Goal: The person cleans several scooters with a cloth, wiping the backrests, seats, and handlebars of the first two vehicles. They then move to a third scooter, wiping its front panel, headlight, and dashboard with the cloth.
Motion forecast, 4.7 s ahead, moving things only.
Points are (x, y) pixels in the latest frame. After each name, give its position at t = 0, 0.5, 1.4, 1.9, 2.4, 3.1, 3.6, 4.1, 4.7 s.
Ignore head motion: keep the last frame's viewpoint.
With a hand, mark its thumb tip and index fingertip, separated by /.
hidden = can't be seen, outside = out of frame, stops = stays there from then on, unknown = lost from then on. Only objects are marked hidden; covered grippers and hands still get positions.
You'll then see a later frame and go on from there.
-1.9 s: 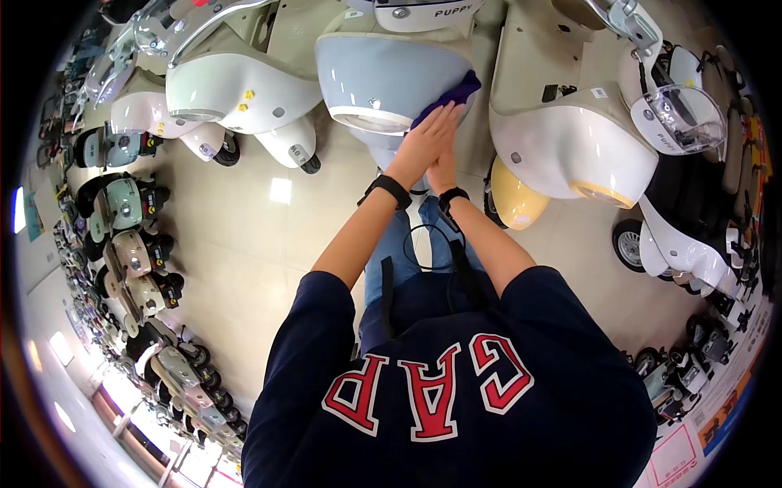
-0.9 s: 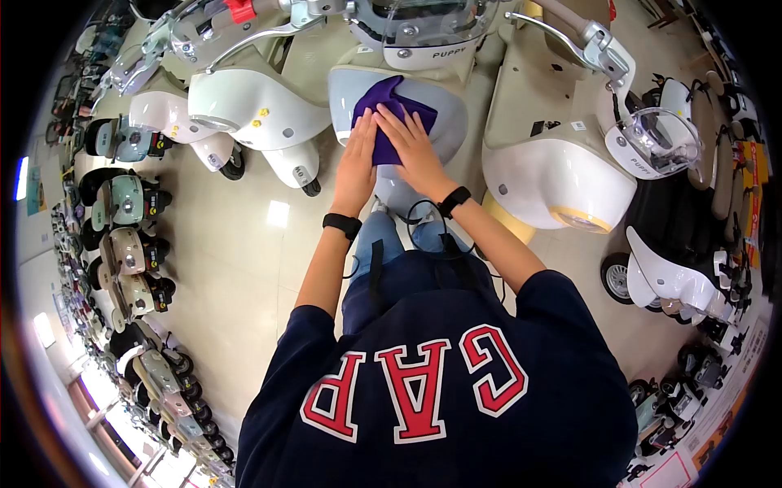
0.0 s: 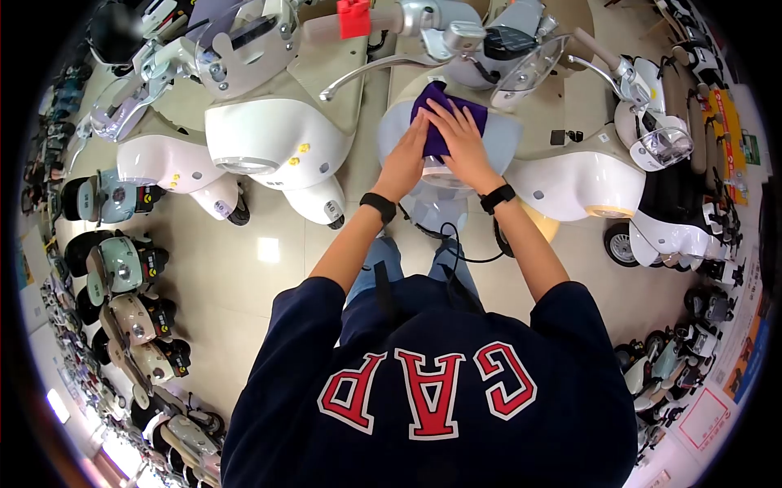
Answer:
purple cloth: (446, 118) (430, 123) (426, 129) (421, 136) (287, 151) (197, 120) (207, 152) (214, 130) (250, 119)
left hand: (417, 159)/(425, 116) (316, 420)/(344, 401) (330, 403)/(323, 389) (257, 367)/(255, 361) (190, 257)/(195, 269) (213, 151)/(179, 124) (233, 193)/(196, 156) (233, 166)/(205, 129) (266, 149)/(250, 108)
right hand: (443, 153)/(426, 111) (434, 153)/(414, 115) (436, 155)/(412, 119) (437, 161)/(409, 133) (284, 140)/(282, 127) (208, 140)/(187, 127) (222, 178)/(197, 160) (231, 156)/(209, 130) (264, 144)/(252, 111)

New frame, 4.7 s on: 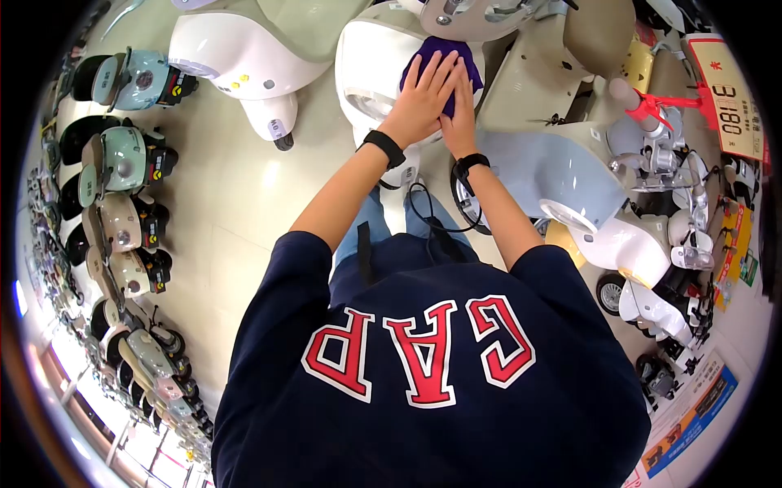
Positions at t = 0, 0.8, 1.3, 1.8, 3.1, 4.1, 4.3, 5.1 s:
purple cloth: (442, 73) (437, 75) (373, 39) (344, 52) (401, 79) (437, 96) (448, 116) (466, 114)
left hand: (443, 115)/(460, 66) (430, 116)/(430, 61) (370, 71)/(345, 25) (349, 86)/(338, 69) (382, 112)/(398, 74) (409, 118)/(439, 98) (430, 128)/(460, 115) (440, 140)/(449, 129)
right hand: (438, 106)/(453, 67) (429, 112)/(426, 64) (365, 68)/(349, 30) (334, 82)/(336, 68) (394, 119)/(403, 80) (415, 130)/(444, 105) (425, 134)/(457, 119) (431, 136)/(444, 130)

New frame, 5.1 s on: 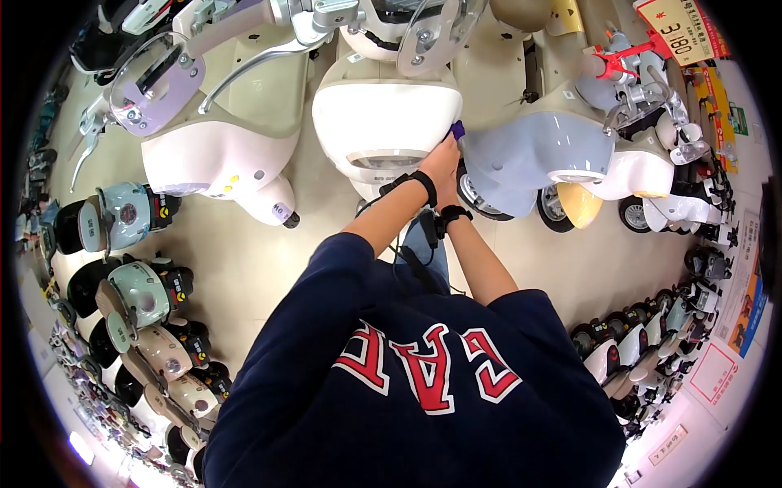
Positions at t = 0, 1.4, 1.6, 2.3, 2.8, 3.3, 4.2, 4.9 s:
purple cloth: (457, 131) (381, 114) (376, 124) (317, 243) (180, 235) (146, 177) (145, 169) (141, 156)
left hand: (447, 164)/(449, 151) (358, 147)/(372, 111) (358, 160)/(366, 125) (305, 254)/(309, 235) (180, 262)/(164, 240) unknown
right hand: (436, 163)/(442, 152) (385, 152)/(372, 105) (383, 159)/(365, 122) (324, 245)/(308, 233) (199, 222)/(177, 215) (172, 192)/(138, 182) (173, 187)/(142, 172) (147, 177)/(133, 165)

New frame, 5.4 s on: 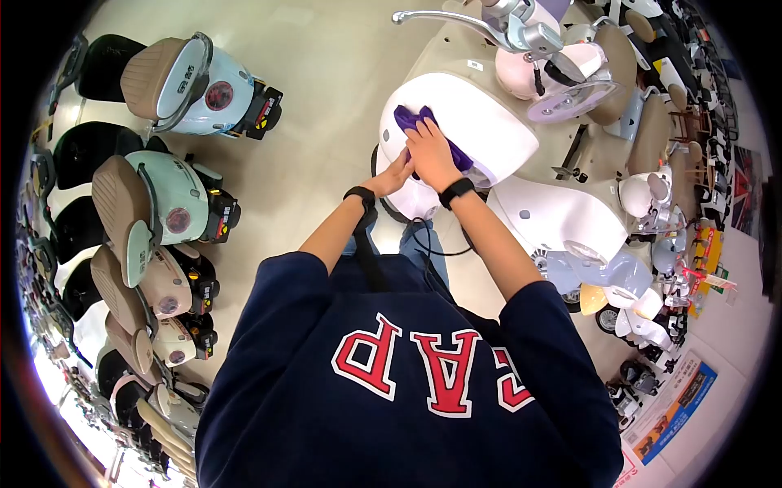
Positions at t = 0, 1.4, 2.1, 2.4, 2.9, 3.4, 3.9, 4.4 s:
purple cloth: (428, 135) (450, 183) (443, 172) (505, 132) (493, 158) (449, 133) (465, 158) (546, 74)
left hand: (417, 160)/(410, 144) (474, 200)/(474, 196) (449, 175)/(458, 162) (479, 166)/(511, 148) (462, 186)/(499, 160) (416, 154)/(434, 116) (437, 187)/(446, 144) (490, 111)/(560, 50)
right hand: (413, 154)/(411, 143) (467, 197)/(458, 186) (433, 171)/(440, 149) (503, 164)/(518, 132) (484, 198)/(505, 162) (451, 154)/(446, 114) (467, 187)/(458, 151) (543, 112)/(572, 56)

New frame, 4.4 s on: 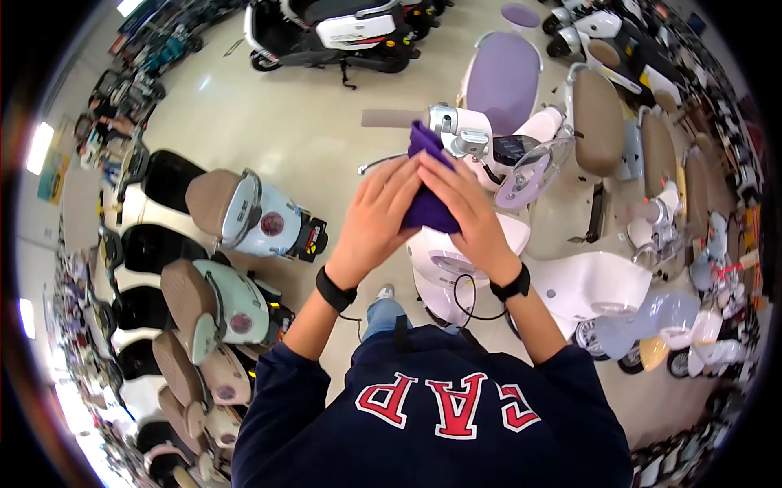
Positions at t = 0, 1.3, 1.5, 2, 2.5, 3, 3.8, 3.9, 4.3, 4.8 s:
purple cloth: (430, 185) (312, 169) (354, 105) (374, 108) (341, 100) (479, 122) (369, 115) (354, 114) (396, 69) (411, 104)
left hand: (414, 222)/(425, 168) (301, 185)/(314, 145) (341, 121)/(360, 80) (353, 116)/(395, 90) (324, 99)/(367, 89) (468, 117)/(493, 115) (344, 119)/(378, 105) (333, 115)/(366, 108) (392, 71)/(423, 54) (395, 105)/(424, 99)
right hand: (447, 209)/(424, 170) (325, 182)/(312, 132) (363, 124)/(357, 84) (365, 135)/(387, 90) (331, 127)/(359, 77) (477, 133)/(490, 110) (351, 140)/(374, 105) (335, 133)/(359, 105) (390, 96)/(415, 54) (378, 113)/(411, 90)

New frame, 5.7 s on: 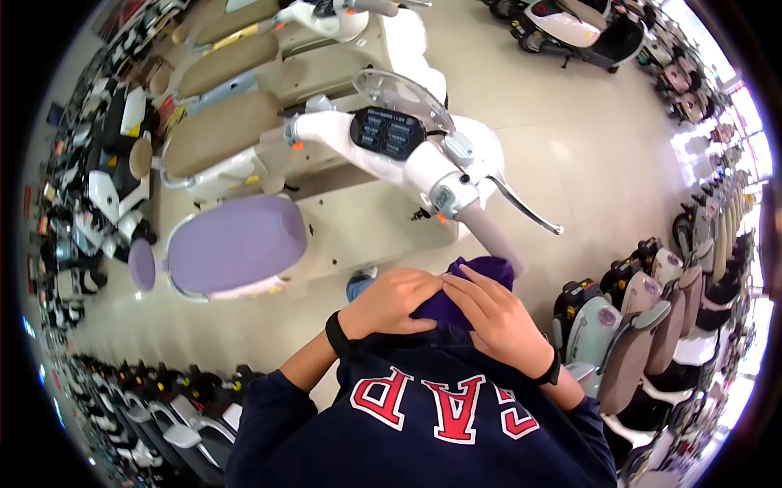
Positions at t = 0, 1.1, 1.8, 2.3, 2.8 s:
purple cloth: (462, 295) (358, 124) (361, 153) (377, 175) (379, 177)
left hand: (430, 323)/(440, 284) (343, 151)/(351, 122) (344, 177)/(353, 149) (361, 206)/(372, 175) (359, 201)/(372, 172)
right hand: (470, 316)/(452, 285) (354, 153)/(349, 116) (357, 184)/(352, 147) (371, 206)/(371, 171) (371, 209)/(370, 170)

